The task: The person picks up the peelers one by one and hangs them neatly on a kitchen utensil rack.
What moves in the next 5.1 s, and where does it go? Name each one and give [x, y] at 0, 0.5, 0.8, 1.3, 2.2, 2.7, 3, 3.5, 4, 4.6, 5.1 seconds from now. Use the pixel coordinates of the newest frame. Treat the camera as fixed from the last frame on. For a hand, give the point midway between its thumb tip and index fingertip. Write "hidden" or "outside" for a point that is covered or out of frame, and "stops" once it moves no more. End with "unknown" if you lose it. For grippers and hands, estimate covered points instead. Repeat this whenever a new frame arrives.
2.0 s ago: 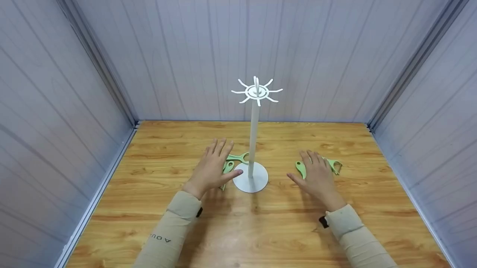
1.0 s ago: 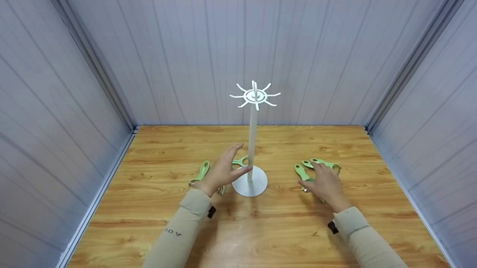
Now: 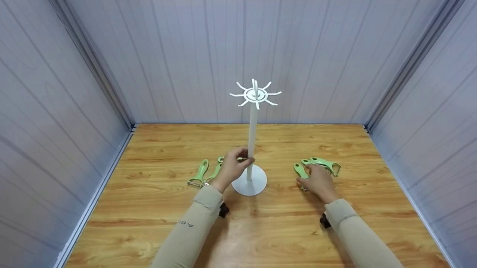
green vegetable peeler: [301, 172] [301, 171] [301, 172] [300, 165] [293, 151] [289, 146] [286, 143] [278, 137] [272, 131] [262, 124] [261, 124]
right hand: [299, 171] [297, 170] [298, 170] [297, 164] [290, 152] [284, 146] [280, 143] [274, 138] [267, 133] [258, 126] [257, 126]

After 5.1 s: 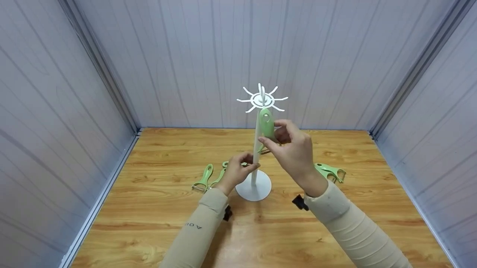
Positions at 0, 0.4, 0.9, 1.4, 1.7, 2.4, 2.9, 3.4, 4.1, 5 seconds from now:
right hand: [263, 131] [267, 133] [281, 134] [287, 139] [289, 141] [294, 148] [299, 152] [304, 158] [308, 164] [313, 174]

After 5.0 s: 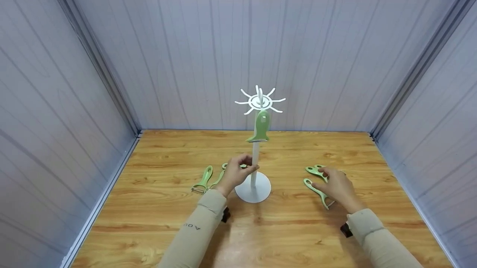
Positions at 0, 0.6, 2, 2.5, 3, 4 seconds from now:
pale mint vegetable peeler: [318, 191] [318, 191] [316, 189] [315, 189] [311, 181] [304, 166]
right hand: [312, 176] [313, 185] [316, 194] [315, 193] [310, 181] [304, 167]

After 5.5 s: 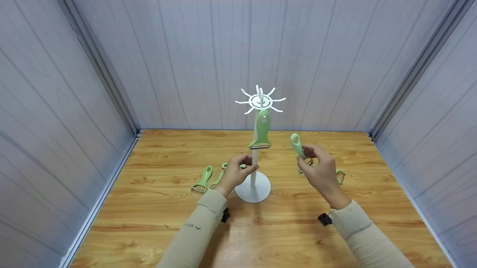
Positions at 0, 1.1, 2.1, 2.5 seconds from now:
pale mint vegetable peeler: [300, 151] [295, 138] [287, 127] [283, 127]
right hand: [297, 151] [292, 139] [284, 127] [280, 127]

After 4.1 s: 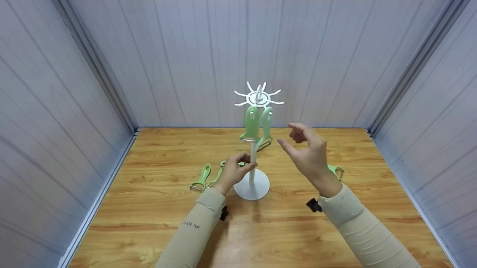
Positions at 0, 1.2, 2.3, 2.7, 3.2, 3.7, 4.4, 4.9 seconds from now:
right hand: [281, 131] [298, 140] [309, 149] [314, 154] [315, 159] [312, 165] [312, 169] [314, 173]

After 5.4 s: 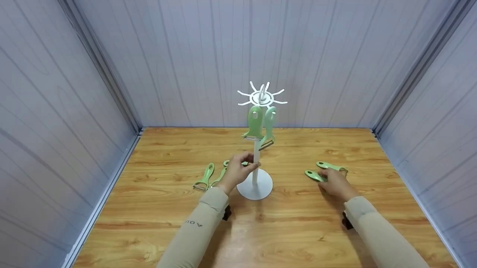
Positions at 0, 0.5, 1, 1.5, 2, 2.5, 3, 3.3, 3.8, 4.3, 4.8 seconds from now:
green vegetable peeler: [317, 177] [316, 173] [312, 164] [309, 156] [303, 148] [301, 142] [299, 139] [298, 134] [299, 126] [296, 118] [290, 112]
right hand: [315, 177] [313, 171] [310, 164] [306, 155] [299, 147] [298, 141] [296, 138] [295, 135] [296, 126] [294, 118] [287, 113]

